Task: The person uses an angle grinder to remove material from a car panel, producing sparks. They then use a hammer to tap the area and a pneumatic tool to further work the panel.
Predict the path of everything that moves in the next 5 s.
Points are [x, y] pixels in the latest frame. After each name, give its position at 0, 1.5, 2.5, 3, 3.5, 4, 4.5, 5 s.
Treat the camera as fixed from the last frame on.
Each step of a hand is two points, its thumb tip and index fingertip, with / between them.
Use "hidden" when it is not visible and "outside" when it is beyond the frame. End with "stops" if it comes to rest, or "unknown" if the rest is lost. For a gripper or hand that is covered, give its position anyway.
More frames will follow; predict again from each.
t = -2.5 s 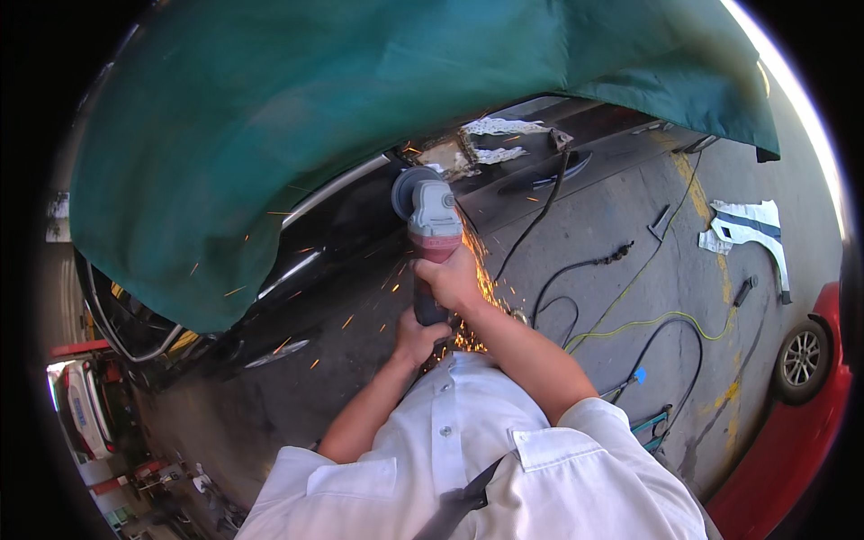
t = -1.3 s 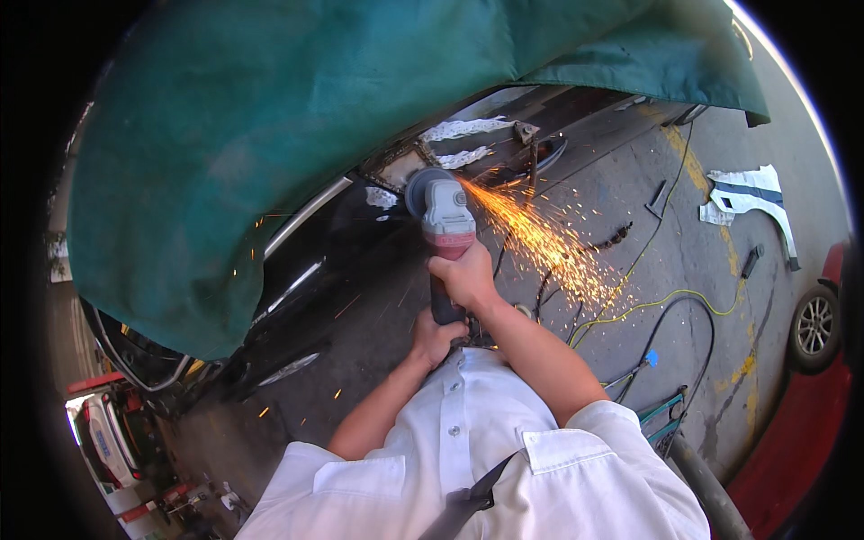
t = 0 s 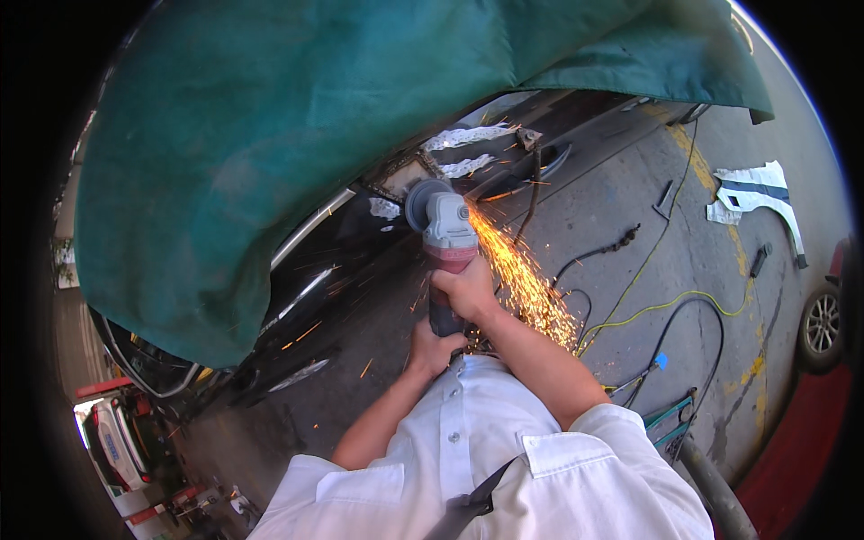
grey and red angle grinder: [450, 251] [459, 246] [464, 248] [474, 240] [472, 232] [485, 233] [478, 211] [476, 213]
left hand: [463, 337]/[456, 322] [468, 338]/[470, 325] [476, 339]/[471, 330] [491, 334]/[491, 319] [498, 328]/[498, 316] [507, 330]/[512, 314] [508, 316]/[510, 301] [508, 314]/[508, 300]
right hand: [433, 273]/[439, 271] [438, 266]/[448, 267] [445, 267]/[450, 271] [451, 260]/[461, 261] [454, 255]/[467, 253] [465, 257]/[481, 255] [457, 237]/[472, 234] [456, 240]/[471, 235]

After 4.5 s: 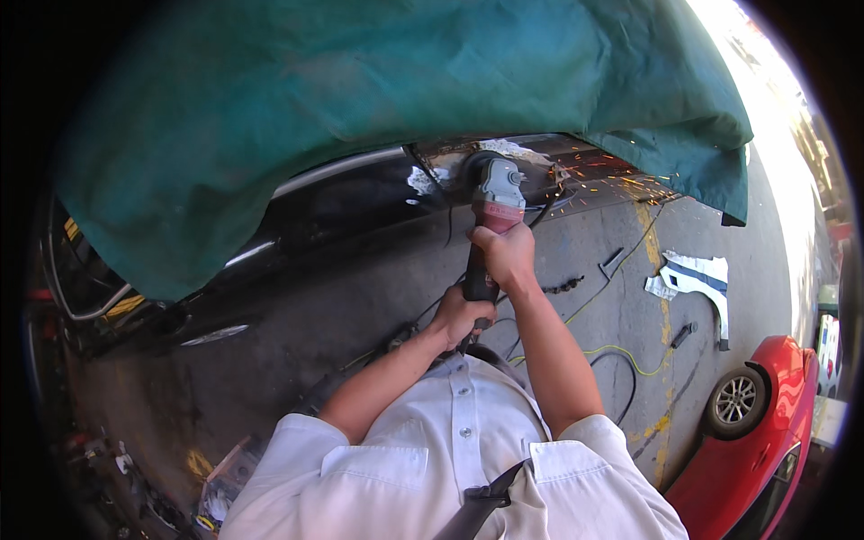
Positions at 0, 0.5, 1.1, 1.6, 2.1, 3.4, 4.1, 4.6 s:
grey and red angle grinder: [497, 217] [494, 219] [497, 220] [491, 215] [468, 266] [429, 261] [432, 245] [458, 267]
left hand: [493, 318]/[494, 306] [493, 316]/[491, 304] [491, 316]/[489, 308] [487, 308]/[484, 301] [451, 349]/[451, 332] [435, 344]/[427, 329] [429, 325]/[420, 311] [440, 346]/[441, 334]
right hand: [474, 233]/[483, 235] [472, 235]/[481, 236] [474, 234]/[481, 239] [473, 225]/[477, 237] [445, 276]/[450, 279] [418, 279]/[423, 267] [411, 268]/[415, 253] [442, 273]/[450, 270]

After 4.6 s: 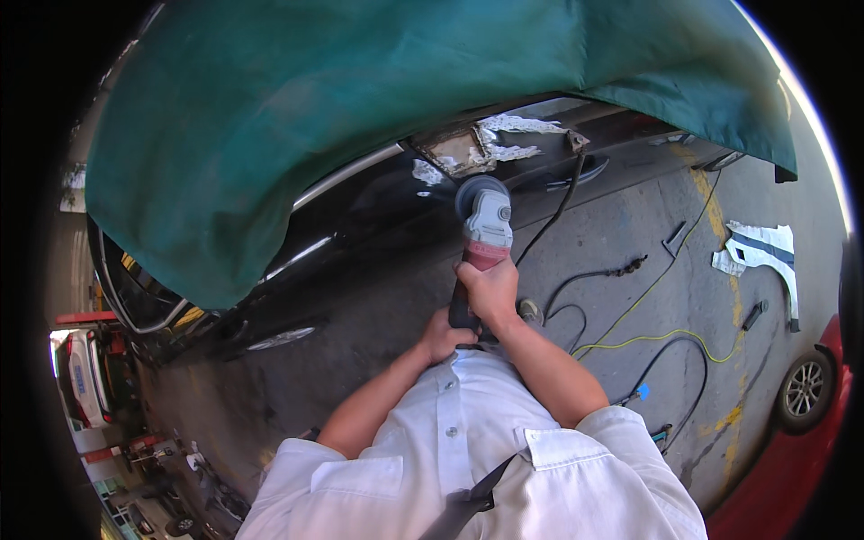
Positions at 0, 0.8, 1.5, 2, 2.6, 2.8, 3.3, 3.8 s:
grey and red angle grinder: [485, 254] [480, 240] [472, 236] [465, 232] [460, 221] [462, 222] [459, 213] [462, 225]
left hand: [474, 336]/[477, 324] [481, 325]/[490, 315] [469, 326]/[471, 313] [467, 324]/[471, 312] [469, 318]/[471, 304] [469, 317]/[472, 304] [472, 312]/[476, 301] [468, 323]/[475, 315]
right hand: [463, 261]/[474, 258] [455, 255]/[483, 242] [443, 251]/[456, 248] [436, 246]/[449, 243] [433, 239]/[446, 238] [433, 234]/[446, 235] [434, 234]/[444, 226] [434, 243]/[449, 245]

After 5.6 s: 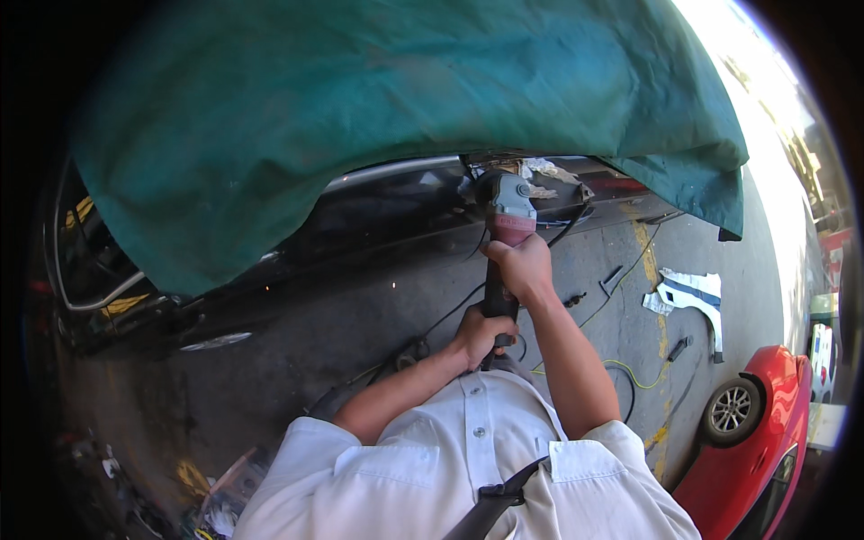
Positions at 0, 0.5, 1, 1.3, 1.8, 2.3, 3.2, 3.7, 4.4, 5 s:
grey and red angle grinder: [510, 231] [507, 222] [516, 238] [499, 234] [516, 232] [500, 235] [520, 230] [530, 233] [522, 228] [523, 228]
left hand: [514, 323]/[513, 317] [520, 314]/[518, 312] [520, 330]/[517, 326] [514, 325]/[513, 321] [522, 317]/[522, 312] [519, 316]/[514, 311] [522, 315]/[518, 309] stops
right hand: [490, 245]/[502, 251] [484, 235]/[496, 241] [494, 253]/[505, 256] [481, 253]/[490, 251] [496, 245]/[507, 239] [486, 252]/[493, 245] [503, 244]/[509, 240] [511, 241]/[519, 246] [504, 239]/[514, 234] [506, 239]/[516, 239]

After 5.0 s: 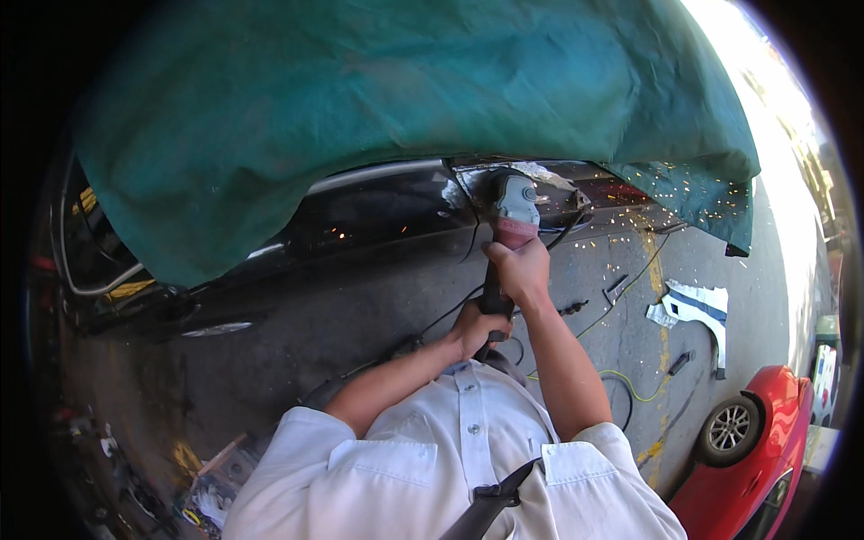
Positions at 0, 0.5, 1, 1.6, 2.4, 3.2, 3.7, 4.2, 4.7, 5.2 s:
grey and red angle grinder: [513, 235] [505, 234] [500, 236] [498, 238] [476, 242] [500, 235] [504, 235] [515, 235] [522, 235] [530, 237]
left hand: [510, 322]/[509, 317] [507, 323]/[511, 316] [504, 325]/[505, 316] [496, 330]/[497, 324] [486, 329]/[484, 323] [498, 326]/[497, 317] [499, 324]/[497, 315] [513, 321]/[510, 318] [513, 323]/[514, 318] [522, 327]/[520, 320]
right hand: [493, 246]/[506, 246] [481, 244]/[500, 239] [479, 249]/[494, 240] [474, 252]/[486, 253] [465, 256]/[472, 249] [482, 248]/[488, 247] [487, 249]/[491, 247] [502, 243]/[509, 245] [505, 242]/[512, 248] [508, 249]/[516, 254]

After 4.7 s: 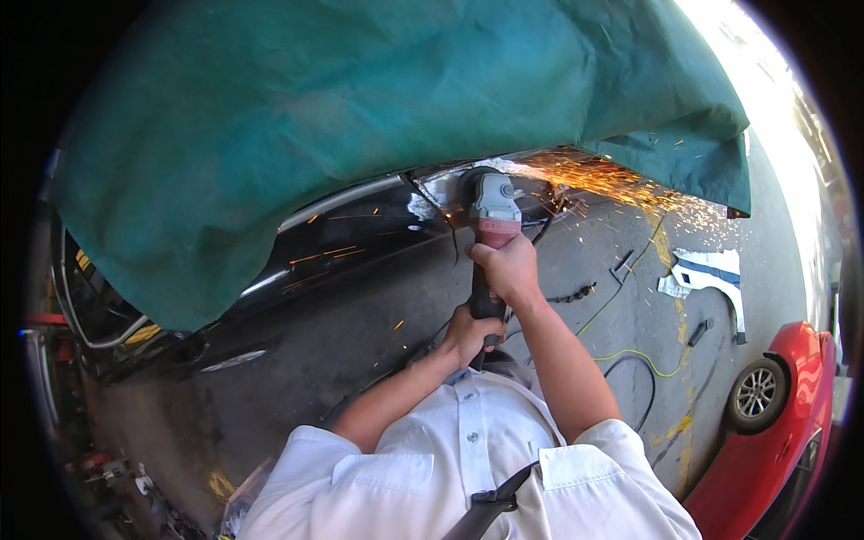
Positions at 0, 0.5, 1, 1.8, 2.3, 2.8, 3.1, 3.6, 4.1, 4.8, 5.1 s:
grey and red angle grinder: [495, 235] [503, 236] [489, 234] [504, 253] [498, 239] [496, 239] [496, 236] [498, 235] [497, 229] [477, 238] [471, 239]
left hand: [499, 326]/[501, 319] [507, 329]/[507, 321] [506, 323]/[502, 320] [511, 343]/[507, 337] [512, 332]/[508, 328] [511, 334]/[505, 328] [509, 328]/[506, 325] [505, 330]/[504, 326] [505, 324]/[504, 318] [499, 332]/[498, 328] [501, 331]/[502, 325]
right hand: [476, 245]/[486, 249] [480, 252]/[492, 255] [475, 249]/[477, 250] [483, 266]/[495, 267] [478, 257]/[488, 254] [476, 260]/[485, 254] [479, 250]/[484, 253] [479, 252]/[490, 256] [472, 242]/[484, 248] [456, 258]/[470, 260] [450, 259]/[464, 254]

